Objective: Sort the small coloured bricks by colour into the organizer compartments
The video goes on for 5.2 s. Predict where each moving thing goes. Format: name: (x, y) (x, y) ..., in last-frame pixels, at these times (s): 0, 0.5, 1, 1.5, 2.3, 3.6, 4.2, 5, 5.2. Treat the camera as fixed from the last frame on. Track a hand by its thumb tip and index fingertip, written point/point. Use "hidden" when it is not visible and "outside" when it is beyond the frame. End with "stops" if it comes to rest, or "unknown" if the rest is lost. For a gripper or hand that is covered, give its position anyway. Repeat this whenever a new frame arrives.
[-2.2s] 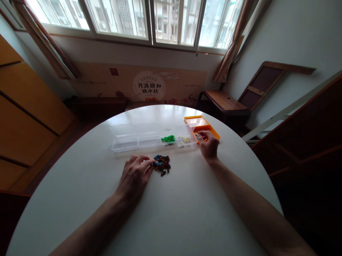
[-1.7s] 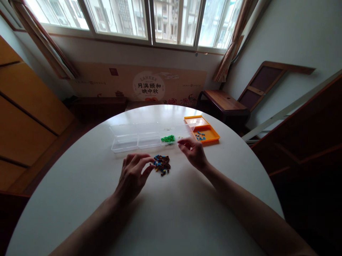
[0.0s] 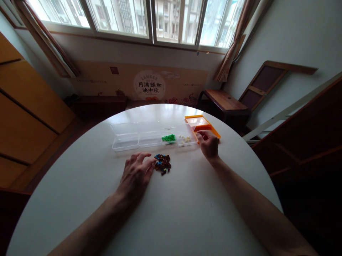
small blue brick: (157, 162) (156, 162) (160, 166) (172, 149) hidden hidden hidden hidden hidden
small blue brick: hidden hidden hidden (158, 157) (158, 157) (156, 159) (161, 165) (201, 133) hidden
right hand: (199, 133)/(197, 134) (179, 146)/(177, 147) (161, 170)/(157, 170) (175, 150)/(172, 150) (207, 130)/(205, 129) (173, 153)/(169, 152) (165, 163)/(163, 164) (201, 133)/(200, 133) (200, 134)/(198, 133)

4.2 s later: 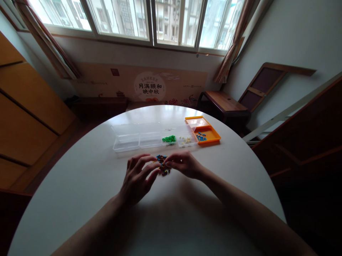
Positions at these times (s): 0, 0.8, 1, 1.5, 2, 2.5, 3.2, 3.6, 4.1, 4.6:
small blue brick: (163, 164) (202, 134) hidden hidden hidden hidden hidden hidden hidden hidden
small blue brick: hidden hidden hidden (158, 164) (157, 164) (162, 166) (204, 134) hidden hidden hidden
left hand: (157, 169)/(160, 167) (156, 165)/(159, 158) (154, 166)/(157, 164) (154, 166)/(156, 164) (154, 165)/(155, 166) (161, 167)/(161, 168) (155, 166)/(160, 160) (155, 166)/(158, 163) (155, 167)/(157, 164) (158, 165)/(158, 167)
right hand: (167, 163)/(165, 164) (202, 134)/(201, 133) (200, 134)/(199, 134) (195, 137)/(193, 136) (183, 145)/(181, 144) (164, 169)/(162, 170) (204, 133)/(204, 132) (200, 135)/(199, 134) (196, 137)/(194, 136) (173, 155)/(170, 154)

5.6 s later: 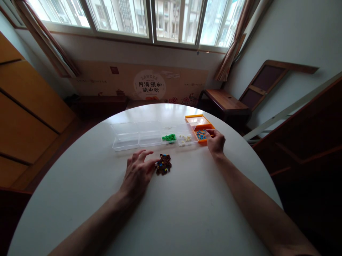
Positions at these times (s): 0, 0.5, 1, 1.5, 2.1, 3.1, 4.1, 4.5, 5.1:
small blue brick: (159, 164) (159, 163) (161, 161) (162, 164) (204, 133) hidden hidden hidden hidden
small blue brick: hidden hidden hidden hidden (160, 164) (160, 162) (203, 131) hidden hidden
left hand: (154, 165)/(159, 161) (155, 164)/(157, 165) (159, 164)/(161, 163) (159, 164)/(160, 164) (155, 165)/(160, 162) (157, 163)/(159, 164) (158, 165)/(159, 164) (156, 169)/(160, 170) (160, 171)/(162, 167)
right hand: (206, 131)/(206, 131) (195, 134)/(195, 134) (164, 164)/(160, 164) (163, 165)/(163, 164) (204, 132)/(204, 132) (171, 157)/(169, 157) (204, 131)/(204, 129) (198, 132)/(196, 131) (170, 169)/(170, 168)

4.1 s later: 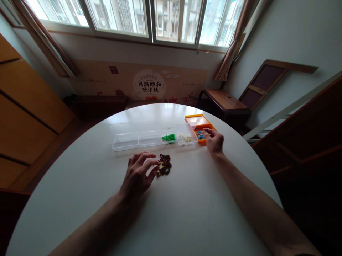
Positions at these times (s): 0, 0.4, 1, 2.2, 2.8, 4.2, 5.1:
small blue brick: hidden hidden (161, 169) (162, 169) (207, 130) hidden hidden
left hand: (157, 166)/(158, 165) (155, 171)/(159, 171) (159, 172)/(161, 168) (161, 169)/(159, 170) (159, 168)/(159, 170) (160, 171)/(162, 172) (159, 168)/(162, 167)
right hand: (204, 131)/(203, 129) (198, 133)/(196, 131) (169, 170)/(169, 169) (164, 171)/(162, 172) (208, 130)/(207, 130) (173, 155)/(169, 156) (165, 166)/(164, 169)

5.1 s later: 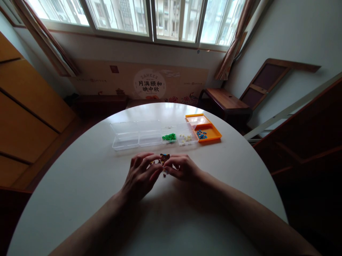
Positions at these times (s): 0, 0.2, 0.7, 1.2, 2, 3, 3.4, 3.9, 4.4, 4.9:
small blue brick: (164, 166) (183, 142) (205, 131) hidden hidden hidden hidden hidden hidden hidden
small blue brick: hidden (167, 173) (167, 173) (167, 173) (167, 173) (186, 137) (208, 130) hidden hidden hidden
small blue brick: hidden hidden hidden hidden hidden hidden (167, 174) (164, 173) (162, 169) (163, 168)
left hand: (160, 169)/(163, 168) (160, 170)/(163, 167) (159, 171)/(164, 167) (159, 172)/(165, 172) (160, 170)/(163, 171) (166, 179)/(170, 172) (164, 175)/(167, 171) (163, 174)/(168, 171) (161, 170)/(164, 168) (158, 168)/(164, 166)
right hand: (166, 167)/(165, 170) (184, 143)/(182, 144) (206, 131)/(205, 130) (202, 132)/(201, 131) (175, 152)/(172, 151) (187, 139)/(184, 137) (208, 131)/(207, 128) (205, 132)/(204, 131) (204, 133)/(203, 132) (202, 132)/(200, 132)

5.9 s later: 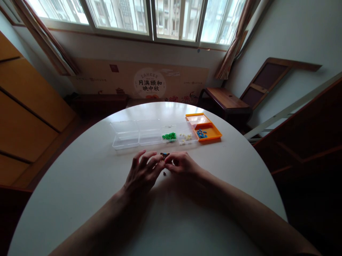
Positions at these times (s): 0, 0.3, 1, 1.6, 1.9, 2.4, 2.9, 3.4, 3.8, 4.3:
small blue brick: (165, 164) (165, 164) (206, 131) hidden hidden hidden hidden hidden hidden hidden
small blue brick: (165, 154) (165, 154) (165, 154) (165, 154) (165, 154) (165, 154) (161, 165) (161, 161) (178, 140) (204, 131)
left hand: (159, 166)/(167, 163) (160, 165)/(163, 164) (164, 168)/(163, 153) (154, 167)/(157, 166) (156, 168)/(159, 167) (158, 167)/(159, 166) (159, 163)/(161, 165) (157, 162)/(160, 162) (146, 159)/(148, 157) (138, 163)/(144, 161)
right hand: (166, 166)/(164, 166) (169, 164)/(167, 164) (207, 132)/(206, 130) (167, 161)/(163, 158) (167, 162)/(164, 160) (166, 167)/(162, 168) (167, 164)/(166, 165) (164, 164)/(163, 165) (179, 141)/(179, 142) (205, 131)/(204, 130)

